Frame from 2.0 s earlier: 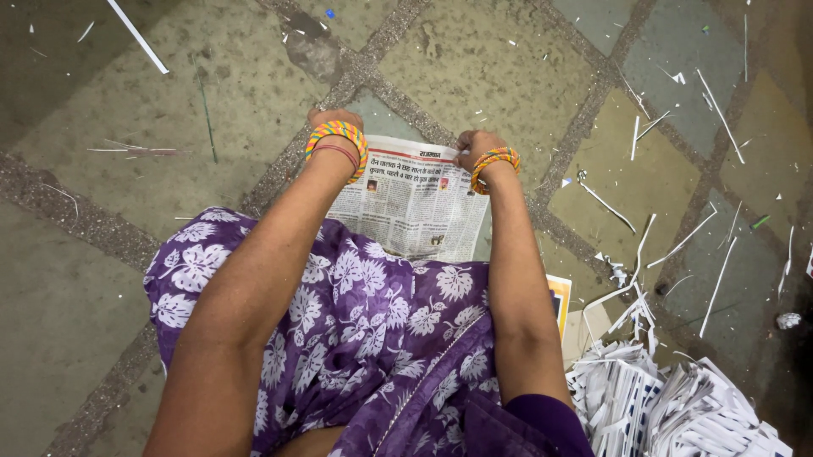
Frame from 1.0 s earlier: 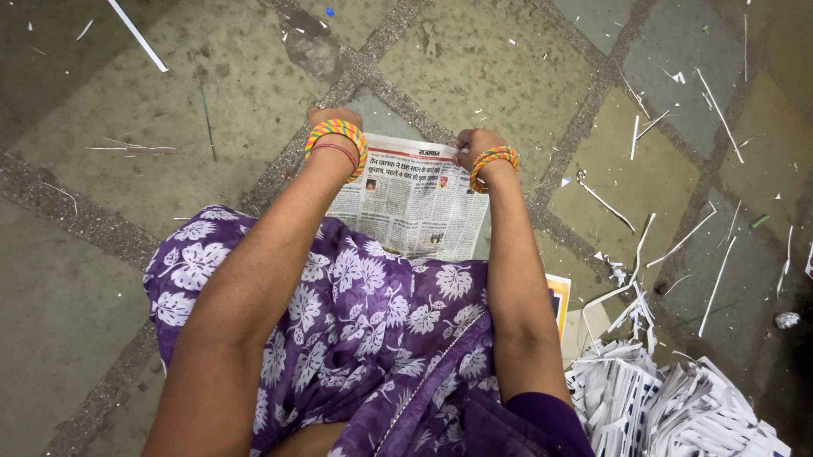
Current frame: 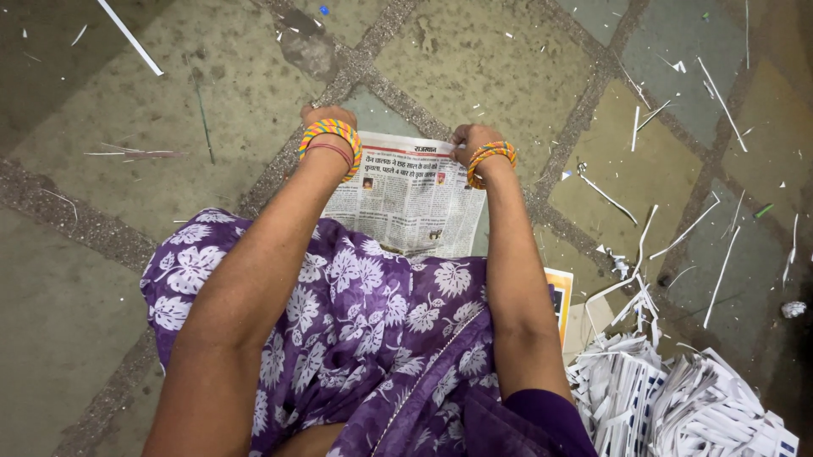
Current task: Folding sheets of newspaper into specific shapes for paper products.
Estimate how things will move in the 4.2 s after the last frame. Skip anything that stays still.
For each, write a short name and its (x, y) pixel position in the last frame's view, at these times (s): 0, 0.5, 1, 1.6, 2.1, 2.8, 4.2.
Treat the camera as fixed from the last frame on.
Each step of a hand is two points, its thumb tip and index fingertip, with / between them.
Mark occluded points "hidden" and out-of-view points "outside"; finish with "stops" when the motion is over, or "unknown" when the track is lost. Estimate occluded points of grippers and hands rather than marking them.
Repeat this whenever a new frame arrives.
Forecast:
left hand: (344, 145)/(343, 131) (346, 148)/(345, 128) (344, 147)/(344, 133) (344, 147)/(343, 134) (345, 152)/(343, 135) (348, 158)/(346, 141) (356, 159)/(353, 139)

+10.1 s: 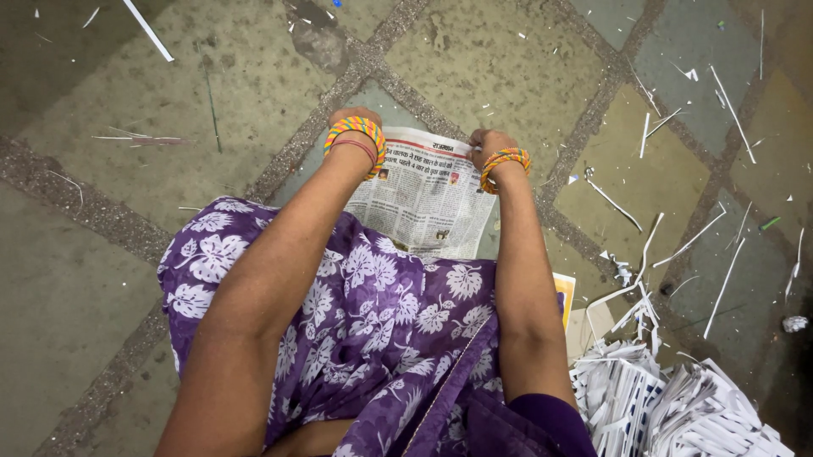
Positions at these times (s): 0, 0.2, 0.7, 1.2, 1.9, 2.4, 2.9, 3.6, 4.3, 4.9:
printed newspaper sheet: (415, 194) (415, 194) (412, 194) (413, 193) (413, 192) (415, 192) (415, 194) (409, 183) (360, 95) (363, 111)
left hand: (367, 154)/(365, 142) (365, 145)/(363, 138) (359, 151)/(360, 141) (360, 148)/(360, 135) (361, 146)/(361, 134) (361, 146)/(361, 138) (363, 151)/(362, 140) (368, 160)/(371, 144) (428, 132)/(425, 112) (415, 143)/(418, 135)
right hand: (469, 157)/(473, 144) (468, 155)/(472, 141) (466, 152)/(469, 141) (466, 152)/(468, 139) (467, 152)/(472, 139) (470, 152)/(472, 139) (470, 155)/(473, 142) (471, 137)/(475, 129) (432, 123)/(438, 115) (432, 135)/(430, 121)

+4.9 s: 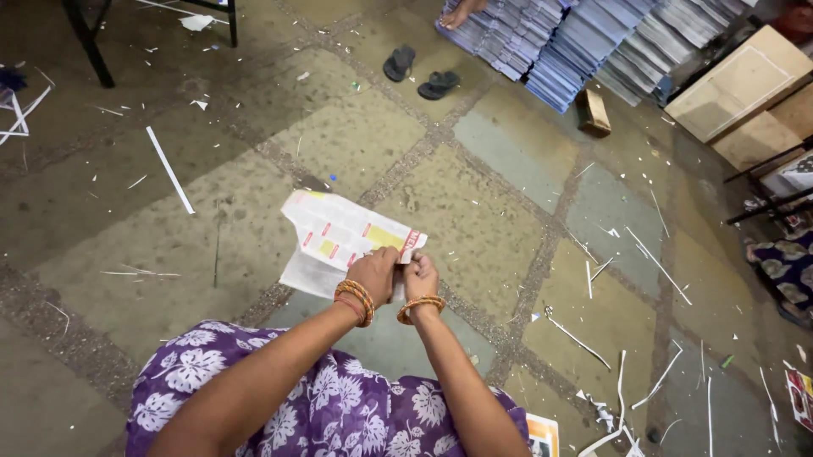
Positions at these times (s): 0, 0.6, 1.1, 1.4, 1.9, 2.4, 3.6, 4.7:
printed newspaper sheet: (349, 246) (344, 264) (325, 281) (325, 281) (350, 279) (360, 279) (372, 294) (369, 298)
left hand: (390, 268)/(392, 261) (395, 263)/(390, 259) (394, 259)/(391, 239) (395, 256)/(400, 240) (358, 215)/(348, 197) (327, 199)/(315, 185) (344, 219)/(319, 215) (365, 238)/(359, 230)
right hand: (406, 263)/(405, 252) (406, 262)/(402, 256) (398, 260)/(414, 233) (392, 262)/(398, 244) (408, 255)/(423, 229) (423, 260)/(432, 250) (439, 249)/(442, 241) (443, 249)/(446, 241)

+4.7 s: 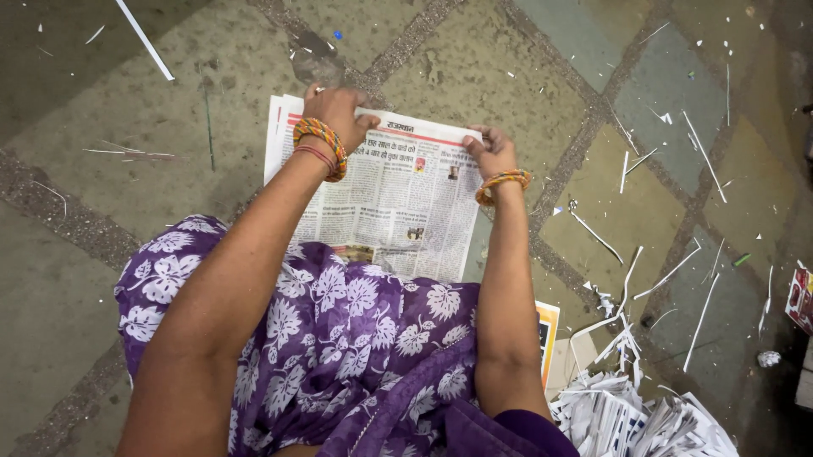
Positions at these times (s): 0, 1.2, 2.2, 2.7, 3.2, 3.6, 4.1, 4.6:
printed newspaper sheet: (379, 190) (410, 193) (406, 170) (404, 166) (400, 165) stops
left hand: (377, 120)/(370, 109) (357, 123)/(342, 104) (334, 82)/(318, 65) (331, 70)/(320, 36) (333, 72)/(319, 31) (333, 74)/(321, 35) (344, 82)/(343, 62) (376, 112)/(387, 114)
right hand: (465, 139)/(470, 130) (519, 140)/(527, 125) (517, 136)/(521, 125) (512, 134)/(509, 127) (512, 135)/(506, 124) (509, 135)/(504, 125) (496, 132)/(499, 122) (445, 129)/(452, 105)

